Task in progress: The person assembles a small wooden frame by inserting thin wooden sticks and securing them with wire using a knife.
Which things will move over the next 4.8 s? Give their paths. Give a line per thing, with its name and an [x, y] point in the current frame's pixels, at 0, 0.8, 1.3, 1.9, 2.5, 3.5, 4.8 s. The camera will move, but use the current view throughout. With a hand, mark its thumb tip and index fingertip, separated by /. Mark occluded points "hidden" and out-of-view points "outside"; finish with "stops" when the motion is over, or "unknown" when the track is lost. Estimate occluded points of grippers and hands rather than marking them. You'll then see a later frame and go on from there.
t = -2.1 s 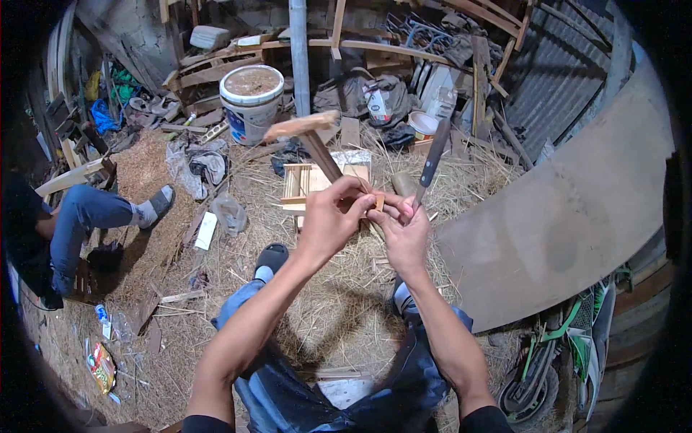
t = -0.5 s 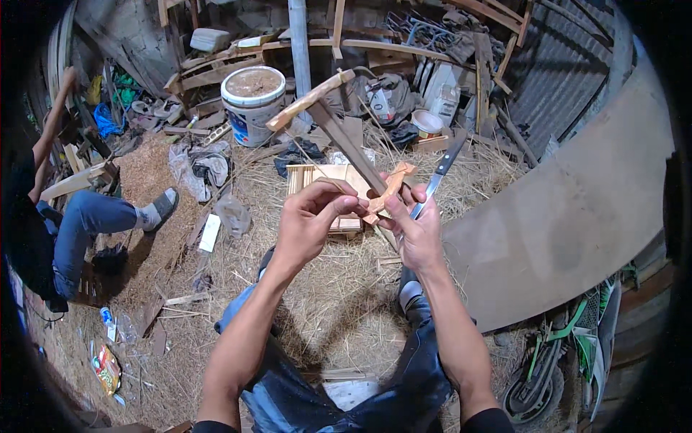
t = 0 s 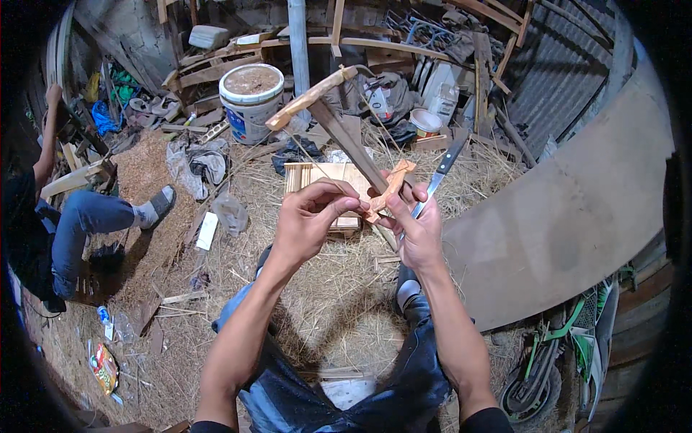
small wooden frame with thin sticks: [350, 149] [349, 152] [346, 154] [348, 199] [364, 209] [358, 213] [362, 224]
knife with dark handle: [436, 181] [437, 183] [438, 172] [436, 173] [442, 178] [432, 177] [426, 169]
left hand: [354, 203]/[353, 198] [357, 205]/[357, 201] [348, 211]/[354, 197] [300, 165]/[315, 177] [292, 166]/[322, 187] [290, 165]/[314, 196] [353, 209]/[370, 192]
right hand: [393, 196]/[415, 193] [391, 196]/[415, 196] [391, 193]/[414, 191] [401, 193]/[414, 195] [435, 171]/[415, 190] [428, 179]/[410, 201] [414, 176]/[407, 192]

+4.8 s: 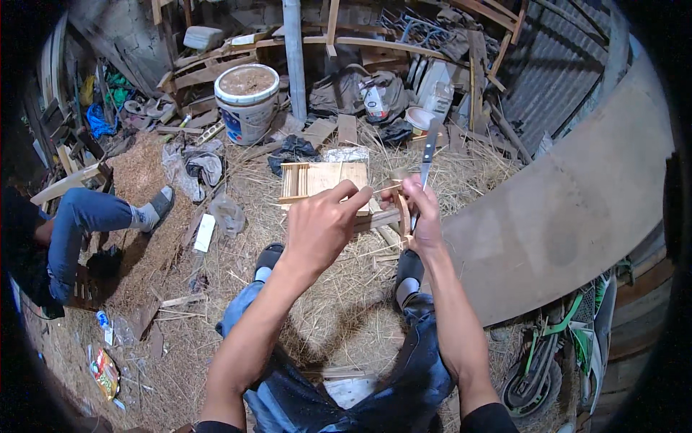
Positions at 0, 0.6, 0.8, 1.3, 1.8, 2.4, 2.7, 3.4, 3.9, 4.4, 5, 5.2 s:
small wooden frame with thin sticks: [362, 223] [350, 226] [348, 227] [348, 227] [345, 228] [338, 233] [341, 224] [346, 226] [339, 205] [341, 200] [348, 210] [345, 211]
knife with dark handle: [425, 168] [422, 169] [421, 169] [421, 169] [416, 169] [402, 174] [411, 173] [386, 164] [373, 187] [418, 199] [415, 192] [379, 179]
left hand: [354, 208]/[370, 192] [366, 209]/[381, 186] [367, 206]/[381, 185] [371, 208]/[374, 190] [371, 203]/[376, 189] [365, 205]/[371, 195] [362, 199]/[364, 191] [342, 197]/[336, 194] [349, 197]/[340, 182] [354, 199]/[347, 182] [357, 204]/[354, 186] [352, 199]/[350, 185]
right hand: [413, 175]/[407, 190] [399, 182]/[401, 189] [400, 182]/[403, 190] [398, 182]/[405, 189] [392, 185]/[400, 193] [381, 193]/[383, 203] [374, 188]/[379, 194] [379, 188]/[389, 197] [391, 205]/[386, 222] [398, 208]/[390, 217] [407, 209]/[396, 218] [395, 201]/[388, 215]

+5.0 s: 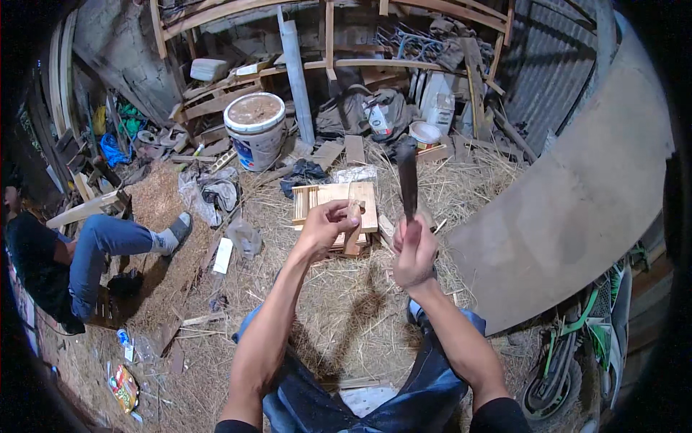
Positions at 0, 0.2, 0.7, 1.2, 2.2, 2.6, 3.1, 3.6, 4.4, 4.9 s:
small wooden frame with thin sticks: [353, 227] [349, 228] [344, 231] [363, 235] [364, 217] [364, 217] [371, 216] [363, 219] [346, 207] [361, 183]
knife with dark handle: [410, 206] [377, 196] [366, 207] [425, 181] [441, 174] [440, 177] [442, 172] [433, 181] [428, 182] [440, 181]
left hand: [360, 221]/[357, 205] [355, 216]/[354, 203] [351, 215]/[348, 204] [332, 204]/[344, 199] [301, 184]/[327, 180] [303, 185]/[325, 181] [310, 182]/[336, 188] [304, 184]/[321, 201] [284, 182]/[295, 191] [385, 235]/[382, 225]
right hand: [402, 221]/[394, 231] [393, 216]/[389, 229] [386, 216]/[384, 230] [411, 195]/[409, 208] [421, 199]/[419, 200] [419, 201]/[416, 202] [431, 196]/[425, 198] [426, 195]/[423, 198] [396, 201]/[410, 196] [413, 193]/[421, 196]

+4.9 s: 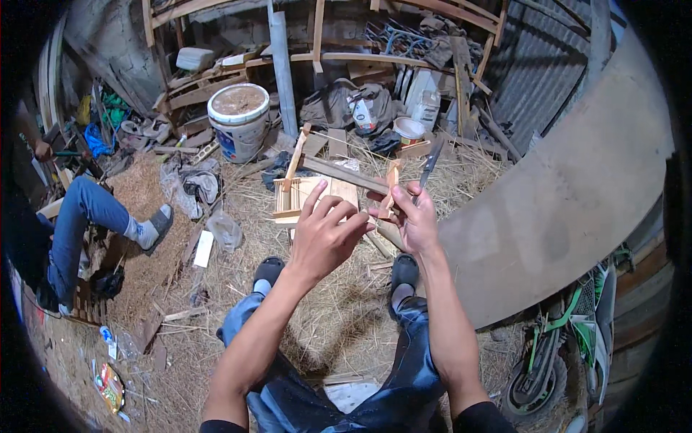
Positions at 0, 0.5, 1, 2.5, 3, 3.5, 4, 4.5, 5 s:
small wooden frame with thin sticks: [345, 175] [341, 175] [339, 174] [299, 183] [300, 175] [368, 169] [371, 175] stops
knife with dark handle: [425, 175] [421, 175] [420, 173] [389, 178] [379, 193] [386, 207] [396, 215] [401, 215] [404, 217]
left hand: [368, 228]/[366, 218] [367, 217]/[357, 218] [364, 217]/[354, 216] [297, 192]/[305, 183] [291, 191]/[307, 187] [323, 197]/[319, 182] [333, 203]/[324, 181] stops
right hand: [397, 186]/[405, 189] [396, 186]/[404, 190] [396, 187]/[401, 190] [381, 193]/[363, 196] [343, 214]/[342, 207] [361, 207]/[359, 200] [368, 204]/[367, 199] stops

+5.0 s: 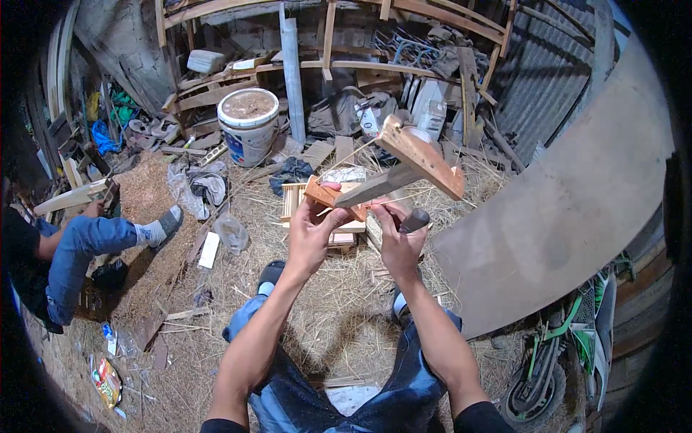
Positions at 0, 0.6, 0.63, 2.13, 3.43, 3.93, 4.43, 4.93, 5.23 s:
small wooden frame with thin sticks: [381, 184] [386, 185] [386, 184] [346, 193] [362, 209] [361, 214] [351, 196] [346, 216] [341, 236]
knife with dark handle: [411, 223] [401, 218] [401, 218] [415, 188] [417, 182] [418, 183] [418, 183] [404, 181] [373, 197]
left hand: [345, 209]/[337, 187] [346, 211]/[338, 187] [346, 211]/[338, 187] [307, 204]/[318, 214] [336, 200]/[337, 193] [338, 206]/[343, 200] [306, 183]/[315, 181] [317, 189]/[310, 174] [341, 210]/[343, 198]
right hand: [376, 207]/[376, 209] [376, 216]/[376, 205] [376, 216]/[376, 205] [399, 197]/[398, 187] [400, 191]/[400, 192] [401, 192]/[402, 196] [398, 193]/[399, 198] [395, 199]/[397, 195] [364, 215]/[364, 208]

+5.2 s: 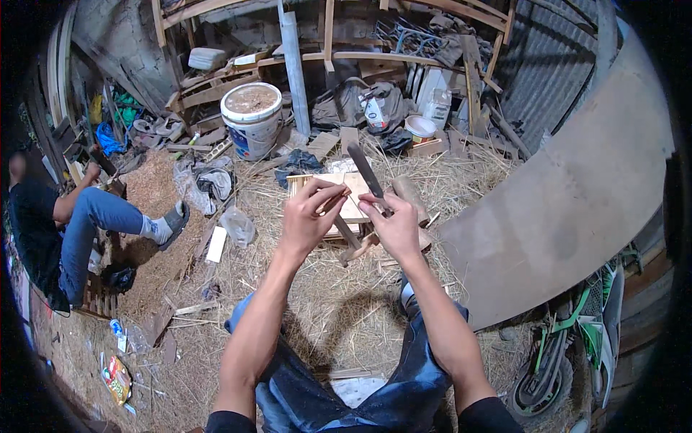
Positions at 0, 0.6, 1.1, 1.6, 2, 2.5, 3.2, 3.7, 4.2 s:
small wooden frame with thin sticks: [343, 226] [351, 235] [352, 235] [334, 197] [342, 190] [345, 193] [351, 186] [356, 219] [364, 225]
knife with dark handle: [374, 186] [367, 189] [368, 191] [421, 176] [386, 180] [377, 181] [429, 162] [392, 163] [409, 158]
left hand: [342, 200]/[343, 187] [347, 196]/[344, 186] [348, 197]/[345, 187] [294, 169]/[290, 163] [306, 180]/[293, 170] [311, 184]/[300, 172] [288, 177]/[296, 181] [341, 205]/[348, 201] [341, 200]/[383, 213]
right hand: [366, 204]/[366, 197] [357, 206]/[358, 201] [356, 207]/[359, 203] [395, 186]/[394, 188] [368, 201]/[385, 197] [377, 202]/[384, 193] [401, 176]/[399, 170] [384, 185]/[384, 182] [398, 178]/[389, 178]

